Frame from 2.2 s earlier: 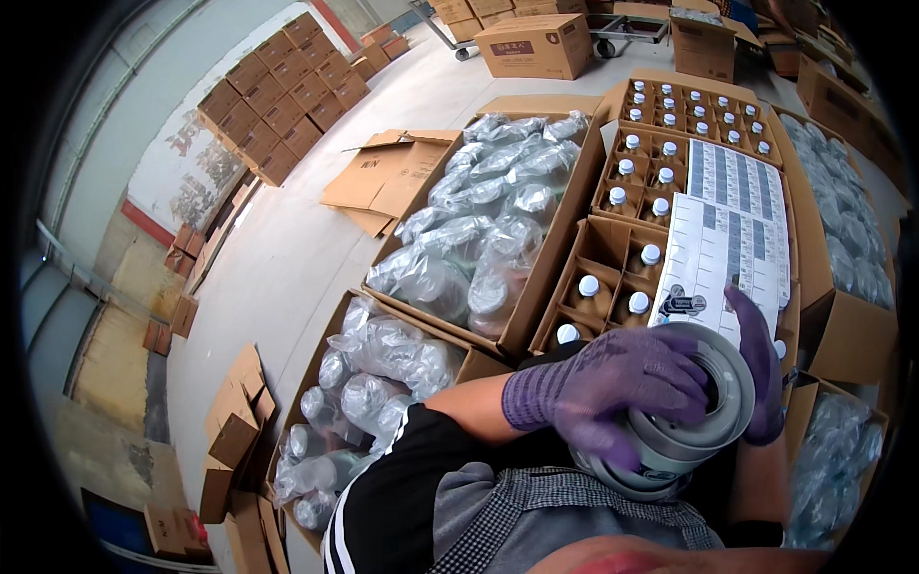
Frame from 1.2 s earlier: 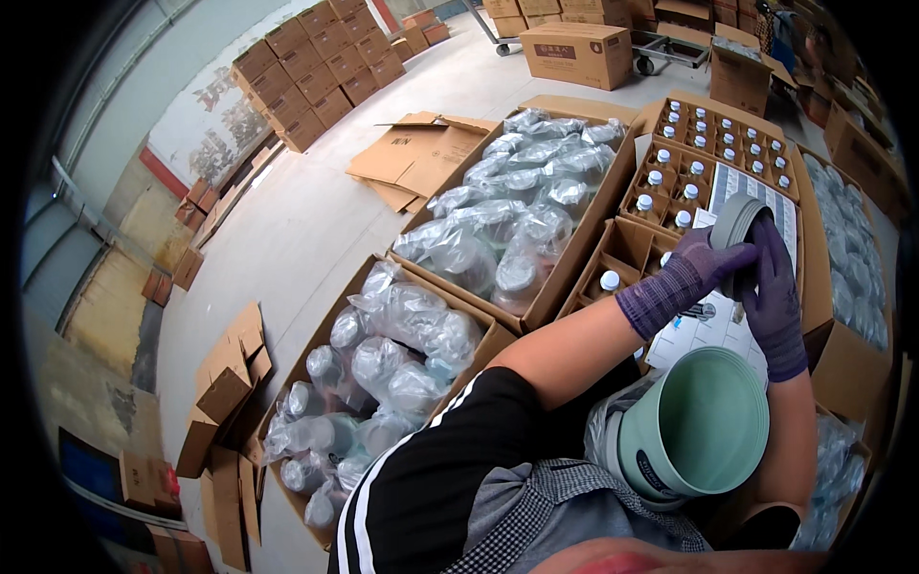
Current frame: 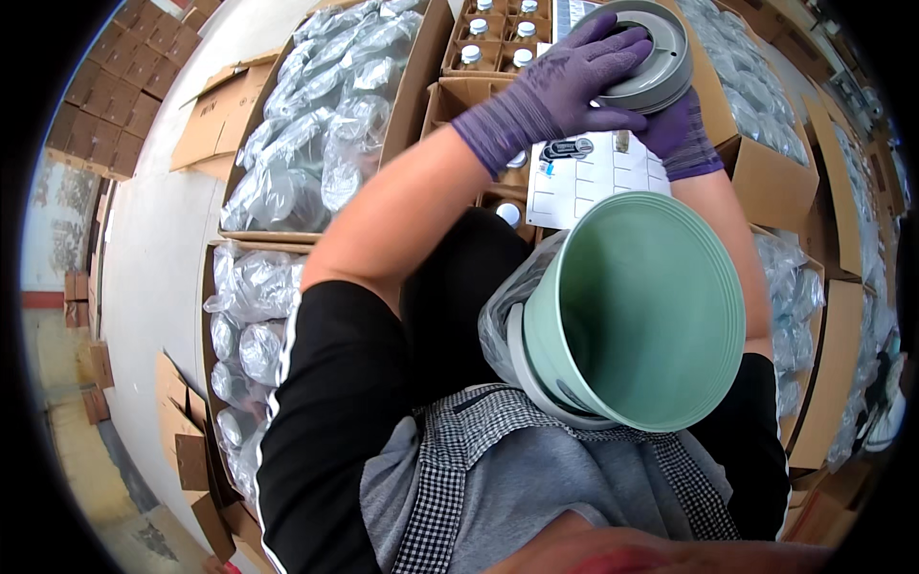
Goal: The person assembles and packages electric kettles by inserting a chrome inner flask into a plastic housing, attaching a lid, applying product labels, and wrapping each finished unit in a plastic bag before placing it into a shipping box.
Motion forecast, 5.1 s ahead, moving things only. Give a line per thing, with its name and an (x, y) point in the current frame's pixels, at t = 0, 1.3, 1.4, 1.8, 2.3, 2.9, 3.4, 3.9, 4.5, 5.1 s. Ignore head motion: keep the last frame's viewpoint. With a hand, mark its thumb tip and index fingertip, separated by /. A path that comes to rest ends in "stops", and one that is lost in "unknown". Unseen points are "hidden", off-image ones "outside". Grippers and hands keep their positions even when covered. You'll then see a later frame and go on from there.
mint green flask housing: (629, 316) (629, 316) (629, 316) (629, 316) (628, 296) (583, 277) (583, 277) (567, 314) (572, 282) (544, 276)
grey round base cap of green flask: (636, 55) hidden hidden hidden (707, 184) (606, 135) (667, 226) (666, 233) (668, 209) (602, 218)
chrome inner flask: hidden (707, 156) (701, 159) (695, 217) (655, 250) (655, 250) hidden hidden hidden hidden
clear plastic bag of green flask: (505, 316) (505, 316) (505, 316) (505, 316) (505, 316) (531, 340) (553, 362) (573, 381) (570, 373) (541, 368)
black quality sticker with round badge: (585, 352) (585, 352) (585, 352) (585, 352) (585, 352) (585, 352) (585, 352) (571, 327) (585, 282) (554, 280)
left hand: (638, 127)/(656, 44) (688, 347)/(644, 60) (697, 364)/(633, 71) (701, 318)/(665, 128) (635, 223)/(662, 187) (519, 74)/(540, 77) (564, 286)/(649, 151) (565, 305)/(631, 197) (617, 168)/(631, 139) (559, 136)/(577, 104)
right hand: (646, 62)/(622, 41) (758, 118)/(701, 72) (738, 151)/(697, 102) (699, 308)/(739, 182) (744, 309)/(724, 280) (586, 147)/(597, 116) (843, 178)/(763, 89) (749, 199)/(698, 175) (757, 155)/(685, 130) (738, 246)/(681, 190)

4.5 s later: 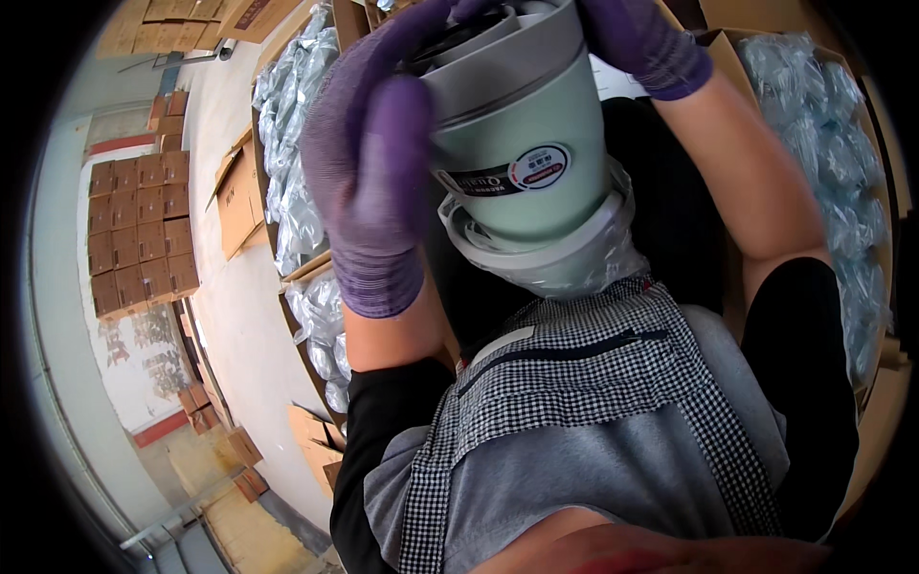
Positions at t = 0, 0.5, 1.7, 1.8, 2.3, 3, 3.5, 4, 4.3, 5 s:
mint green flask housing: (527, 179) (491, 189) (527, 298) (562, 258) (590, 199) (552, 255) (539, 236) (515, 181) (509, 185) (517, 191)
grey round base cap of green flask: (495, 57) (423, 119) (445, 312) (462, 300) (546, 156) (443, 162) (449, 101) (430, 87) (428, 89) (435, 93)
clear plastic bag of green flask: (560, 270) (529, 296) (423, 333) (468, 322) (508, 314) hidden hidden (500, 268) (494, 267) (501, 232)
small metal scraper blade: hidden hidden (540, 9) (540, 9) (540, 9) (540, 9) outside (579, 140) hidden hidden
black quality sticker with round badge: (510, 174) (471, 198) (558, 301) (562, 307) hidden hidden hidden (519, 179) (501, 204) hidden
left hand: (375, 80)/(416, 35) (347, 92)/(372, 48) (444, 114)/(502, 76) (489, 100)/(549, 85) (496, 118)/(562, 112) (367, 77)/(447, 63) (401, 185)/(387, 93) (384, 156)/(379, 88) (404, 168)/(385, 91) (357, 167)/(368, 79)
right hand: outside (482, 35)/(402, 50) (605, 251)/(541, 248) (630, 273)/(547, 260) (548, 123)/(509, 113) (586, 18)/(599, 7) outside (563, 168)/(574, 148) (552, 226)/(583, 192) (706, 66)/(708, 37)

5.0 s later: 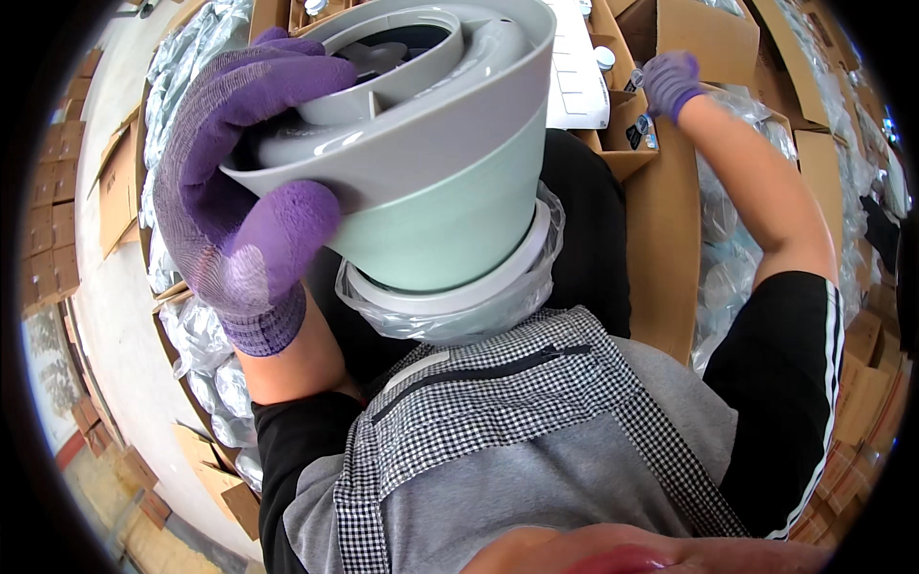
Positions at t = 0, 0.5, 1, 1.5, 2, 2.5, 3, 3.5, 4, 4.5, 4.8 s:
mint green flask housing: (445, 222) (484, 181) (471, 206) (446, 236) (453, 245) (465, 251) (465, 244) (468, 241) (462, 242) (463, 240) (451, 231)
grey round base cap of green flask: (395, 93) (483, 39) (464, 46) (384, 78) (409, 66) (431, 60) (421, 51) (422, 49) (419, 48) (416, 47) (385, 80)
clear plastic bag of green flask: (459, 313) (479, 304) (481, 327) (461, 323) (472, 327) (479, 324) (476, 322) (478, 322) (475, 322) (475, 323) (464, 327)
small metal scraper blade: hidden hidden hidden hidden (598, 192) (572, 243) (644, 211) (636, 281) (579, 238) (667, 175) hidden
blue and white barcode sticker: hidden hidden (450, 211) (431, 225) (473, 195) (466, 220) (519, 225) (561, 152) (476, 202) (548, 152) (639, 67)
left hand: (268, 223)/(300, 50) (265, 27)/outside (438, 188)/(340, 77) (416, 134)/(303, 101) (406, 154)/(289, 110) (415, 139)/(301, 107) (404, 138)/(291, 113) (398, 149)/(294, 111) (406, 158)/(289, 113) (383, 155)/(284, 119) (387, 125)/(287, 118)
right hand: (653, 106)/(664, 79) (689, 110)/(605, 16) outside (512, 184)/(517, 166) (492, 215)/(527, 140) (481, 230)/(490, 220) (538, 238)/(525, 201) (536, 210)/(551, 120) (487, 222)/(505, 198) (560, 164)/(560, 144) (653, 71)/(642, 69)

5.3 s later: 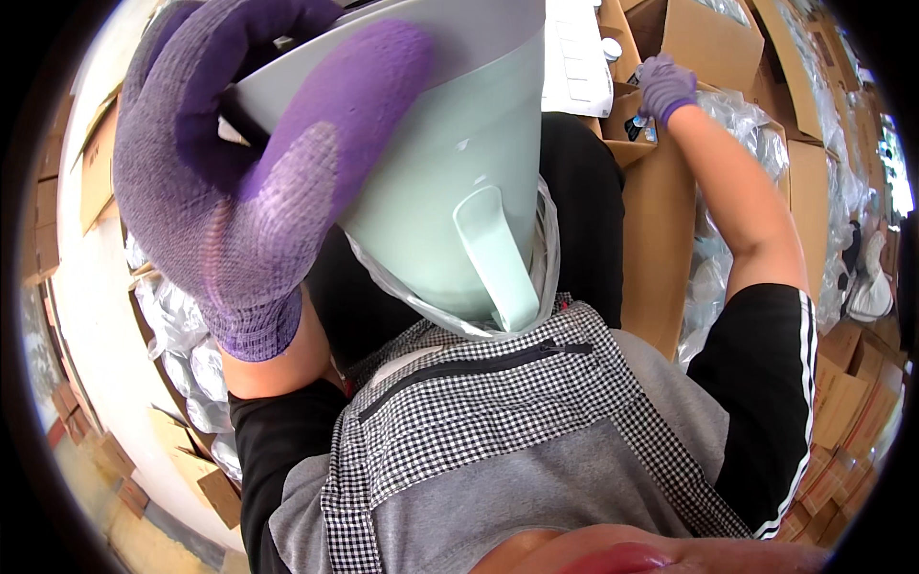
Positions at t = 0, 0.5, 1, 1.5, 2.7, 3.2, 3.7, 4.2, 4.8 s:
mint green flask housing: (445, 194) (429, 141) (429, 141) (429, 141) (429, 141) (436, 125) (439, 145) (431, 142) (440, 142)
grey round base cap of green flask: (409, 43) (352, 32) (352, 32) (352, 32) (352, 32) outside outside outside outside
clear plastic bag of green flask: (467, 319) (521, 261) stops
grey and white product label: hidden hidden hidden hidden hidden hidden (451, 31) (461, 14) (474, 9)
white label backing sheet: (574, 60) (567, 6) outside (561, 5) outside stops
left hand: (318, 57)/(310, 8) outside (531, 8)/outside (535, 4)/outside unknown
right hand: (647, 83)/(657, 75) (566, 5)/(578, 16) (567, 17)/(552, 14) (563, 16)/(549, 7) outside unknown

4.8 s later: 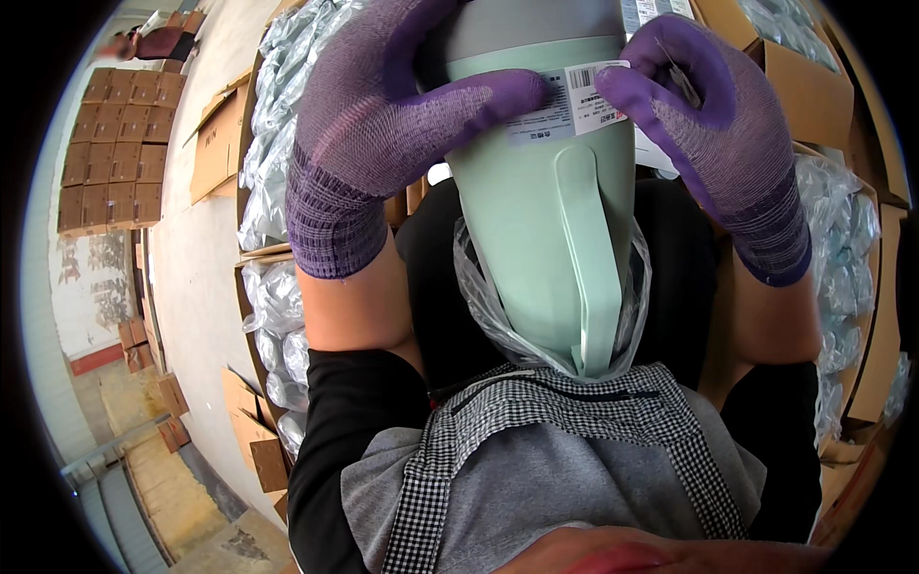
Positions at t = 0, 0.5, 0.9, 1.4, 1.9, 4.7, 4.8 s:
mint green flask housing: (549, 201) (545, 199) (557, 208) (554, 251) (563, 402) (312, 453) (313, 453)
grey round base cap of green flask: (531, 29) (523, 29) (537, 31) (596, 88) (706, 258) (340, 528) (339, 524)
clear plastic bag of green flask: (549, 344) (549, 344) (549, 344) (549, 378) (606, 530) (330, 483) (330, 481)
small metal scraper blade: (681, 79) (689, 110) (662, 47) hidden hidden hidden hidden
grey and white product label: (569, 100) (558, 98) (565, 118) (550, 231) hidden hidden hidden
left hand: (583, 107)/outside (492, 96)/outside (462, 114)/outside (489, 125)/(490, 102) outside/(592, 548) (298, 490)/(295, 473) (298, 491)/(296, 474)
right hand: (622, 79)/(641, 74) (719, 45)/(644, 24) (640, 13)/(630, 13) (622, 390)/(623, 360) unknown

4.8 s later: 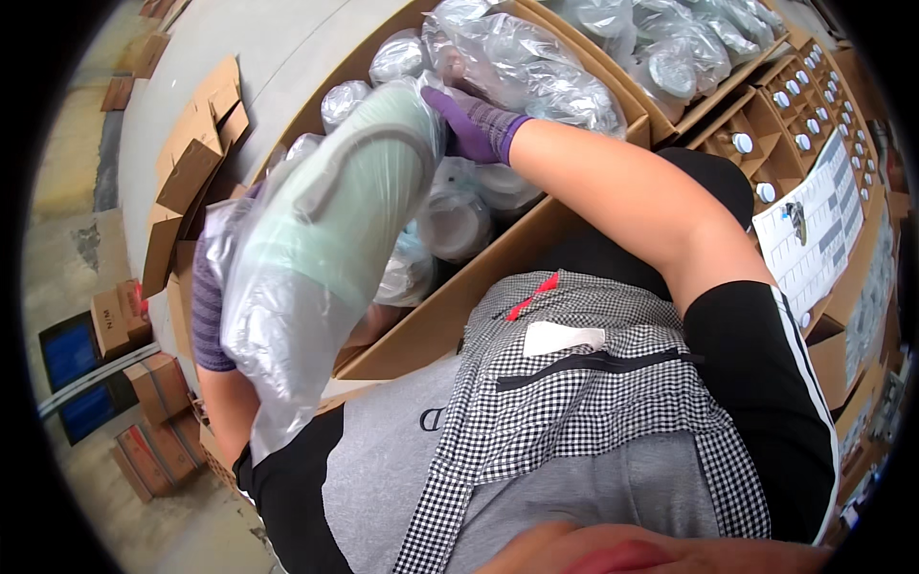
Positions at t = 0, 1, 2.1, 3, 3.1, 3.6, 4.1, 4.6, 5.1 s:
mint green flask housing: (335, 208) (368, 181) (406, 166) (406, 166) (406, 166) hidden hidden hidden hidden
grey round base cap of green flask: (280, 316) (356, 182) (390, 169) (390, 169) hidden hidden hidden hidden hidden
clear plastic bag of green flask: (319, 255) (368, 179) (401, 167) (401, 167) (401, 167) hidden hidden hidden hidden
pink flask housing with grey base: hidden hidden (354, 118) (377, 37) (337, 25) (821, 308) (806, 327) (785, 319) (806, 314)
clear plastic bag of pink flask: hidden hidden (348, 119) (339, 28) (273, 44) (834, 297) (749, 348) (733, 357) (733, 357)
left hand: (281, 239)/(292, 215) (342, 188)/(351, 174) (357, 165)/(353, 162) (317, 102)/(332, 87) (269, 84)/(299, 73) (804, 307)/(813, 291) (812, 289)/(807, 253) (837, 246)/(822, 283) (813, 394)/(845, 372)
right hand: (425, 87)/(415, 100) (497, 132)/(467, 92) (629, 222)/(623, 184) (631, 221)/(634, 175) (652, 194)/(648, 140) (896, 337)/(903, 303) (789, 377)/(829, 350) (763, 414)/(782, 375) (844, 313)/(856, 290)

